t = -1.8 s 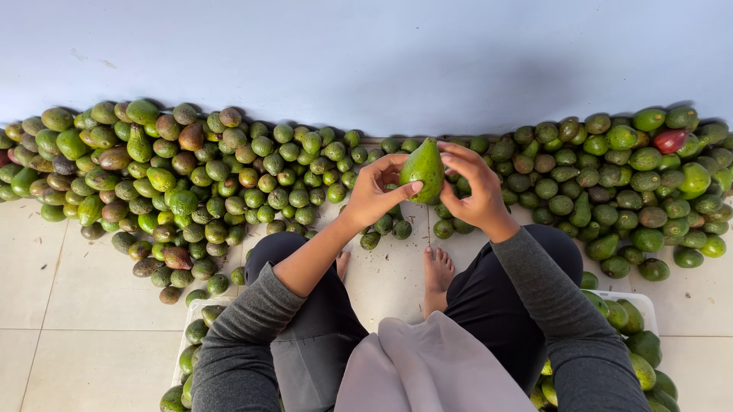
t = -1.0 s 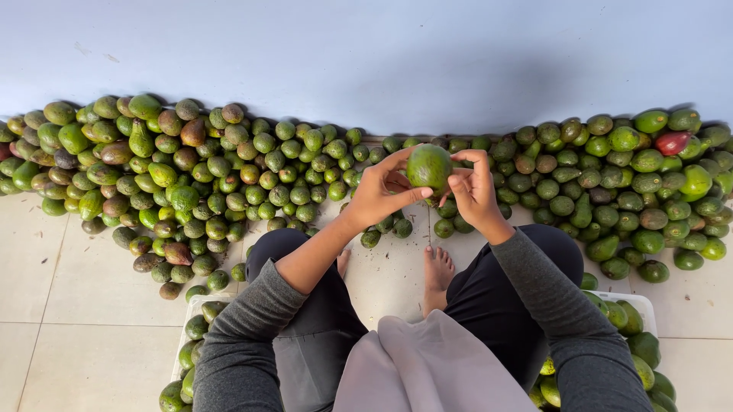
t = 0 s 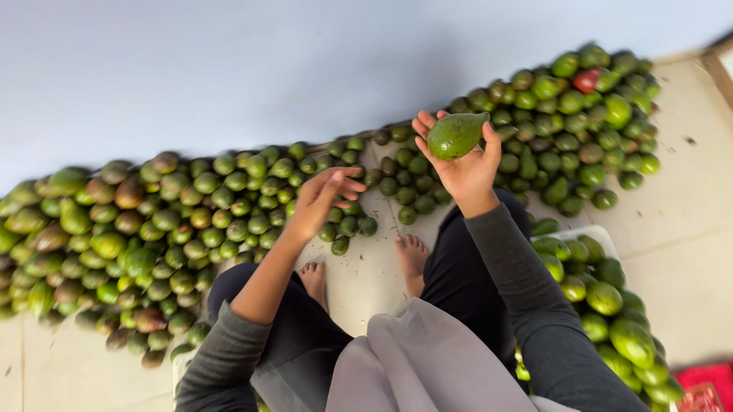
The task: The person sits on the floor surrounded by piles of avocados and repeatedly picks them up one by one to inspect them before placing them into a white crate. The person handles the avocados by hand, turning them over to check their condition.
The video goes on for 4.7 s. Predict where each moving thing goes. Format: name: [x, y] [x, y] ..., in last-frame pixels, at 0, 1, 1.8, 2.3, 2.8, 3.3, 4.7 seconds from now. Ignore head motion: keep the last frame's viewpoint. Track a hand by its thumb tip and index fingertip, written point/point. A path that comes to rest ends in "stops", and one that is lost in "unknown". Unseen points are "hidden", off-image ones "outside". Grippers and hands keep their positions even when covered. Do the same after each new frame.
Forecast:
glossy green pointed avocado: [456, 135] [688, 339] [631, 317] stops
green avocado with brown blemishes: hidden [500, 216] [500, 216] [500, 216] [493, 215] [486, 179] [347, 169]
left hand: [341, 172]/[359, 171] [349, 178]/[356, 177] [352, 191]/[355, 184] [340, 233]/[334, 210] [345, 226]/[338, 201] [344, 227]/[341, 201] [352, 172]/[337, 151]
right hand: [490, 124]/[442, 115] [725, 347]/[711, 330] [559, 291]/[598, 280] [547, 208]/[556, 203] [491, 228]/[500, 206] [476, 183]/[489, 171] [368, 188]/[360, 142]

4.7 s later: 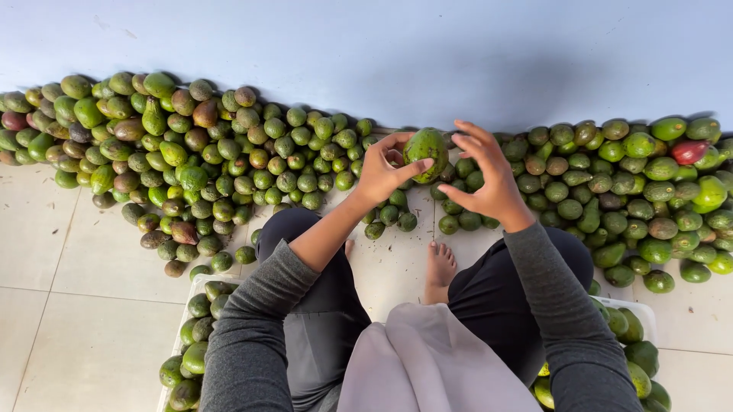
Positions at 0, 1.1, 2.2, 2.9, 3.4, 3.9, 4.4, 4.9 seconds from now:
green avocado with brown blemishes: [425, 154] [435, 160] [432, 145] [440, 161] [436, 153] [433, 162] [438, 156] [435, 168]
left hand: [430, 160]/[419, 134] [438, 182]/[427, 130] [428, 159]/[423, 116] [441, 184]/[440, 129] [430, 166]/[431, 124] [431, 168]/[435, 131] [420, 158]/[426, 133] [430, 177]/[434, 135]
right hand: [440, 179]/[455, 132] [465, 158]/[456, 141] [449, 171]/[463, 142] [461, 172]/[472, 143] [447, 175]/[457, 160] [454, 171]/[462, 149] [447, 176]/[460, 146] [432, 192]/[441, 154]

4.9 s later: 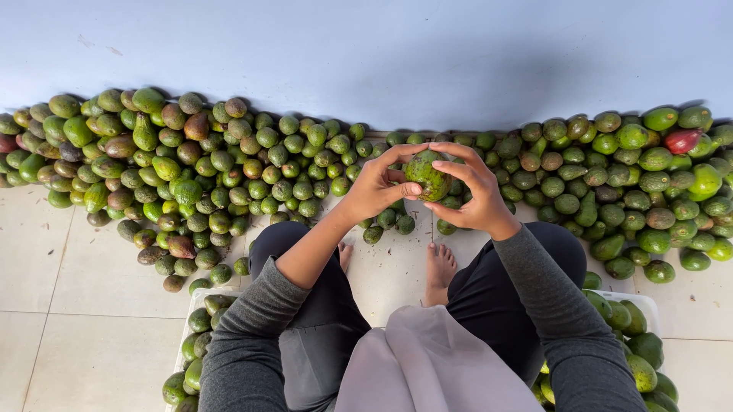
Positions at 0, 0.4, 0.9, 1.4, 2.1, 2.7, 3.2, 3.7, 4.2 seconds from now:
green avocado with brown blemishes: [427, 175] [436, 175] [424, 172] [428, 178] [592, 210] outside outside outside hidden
left hand: [423, 185]/[424, 143] [434, 199]/[431, 144] [428, 191]/[421, 147] [418, 177]/[427, 154] [415, 165]/[434, 162] [404, 178]/[411, 171] [411, 186]/[409, 178] [405, 188]/[407, 181] [379, 226]/[377, 204]
right hand: [425, 200]/[432, 161] [437, 198]/[446, 149] [454, 170]/[450, 155] [425, 197]/[433, 164] [639, 209]/[593, 185] outside outside outside outside

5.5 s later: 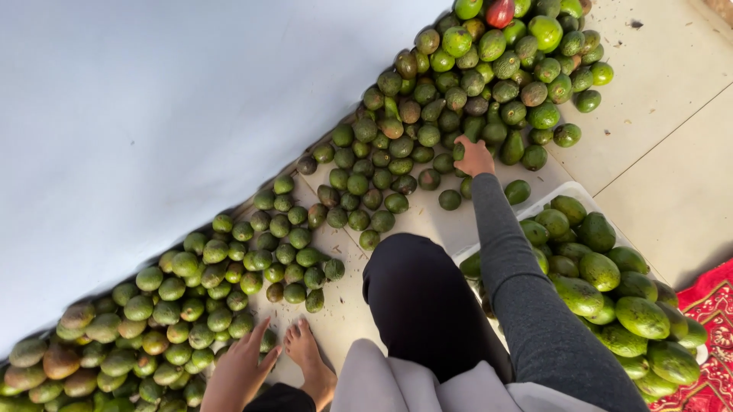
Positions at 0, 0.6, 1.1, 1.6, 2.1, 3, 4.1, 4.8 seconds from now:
long pear-shaped green avocado: [467, 137] [372, 175] [263, 320] [249, 326] [248, 343] [280, 353] [254, 356] [246, 339]
left hand: [282, 351]/[270, 320] [276, 347]/[268, 316] [192, 359]/[203, 317] [250, 338]/[228, 311] [228, 350]/[224, 338] [237, 334]/[250, 314] [243, 347]/[227, 317] [264, 347]/[235, 316]
right hand: [454, 162]/[454, 141] [376, 217]/[382, 128] [275, 337]/[242, 298] [279, 346]/[241, 302] [288, 353]/[259, 313] [285, 379]/[241, 375] [267, 361]/[243, 375] [275, 325]/[238, 352]

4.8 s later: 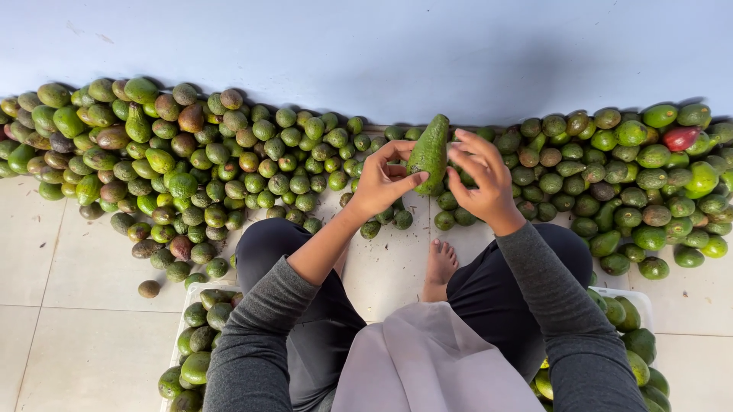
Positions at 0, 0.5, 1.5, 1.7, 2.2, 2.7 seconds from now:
long pear-shaped green avocado: [429, 157] [451, 163] [436, 163] [429, 151] [436, 155] [435, 158]
left hand: [425, 175]/[418, 145] [431, 186]/[432, 149] [430, 182]/[428, 138] [423, 165]/[420, 133] [413, 172]/[427, 133] [429, 181]/[426, 130]
right hand: [451, 164]/[445, 149] [450, 180]/[462, 145] [440, 179]/[451, 151] [444, 174]/[447, 152] [439, 183]/[449, 145] [468, 164]/[452, 152]

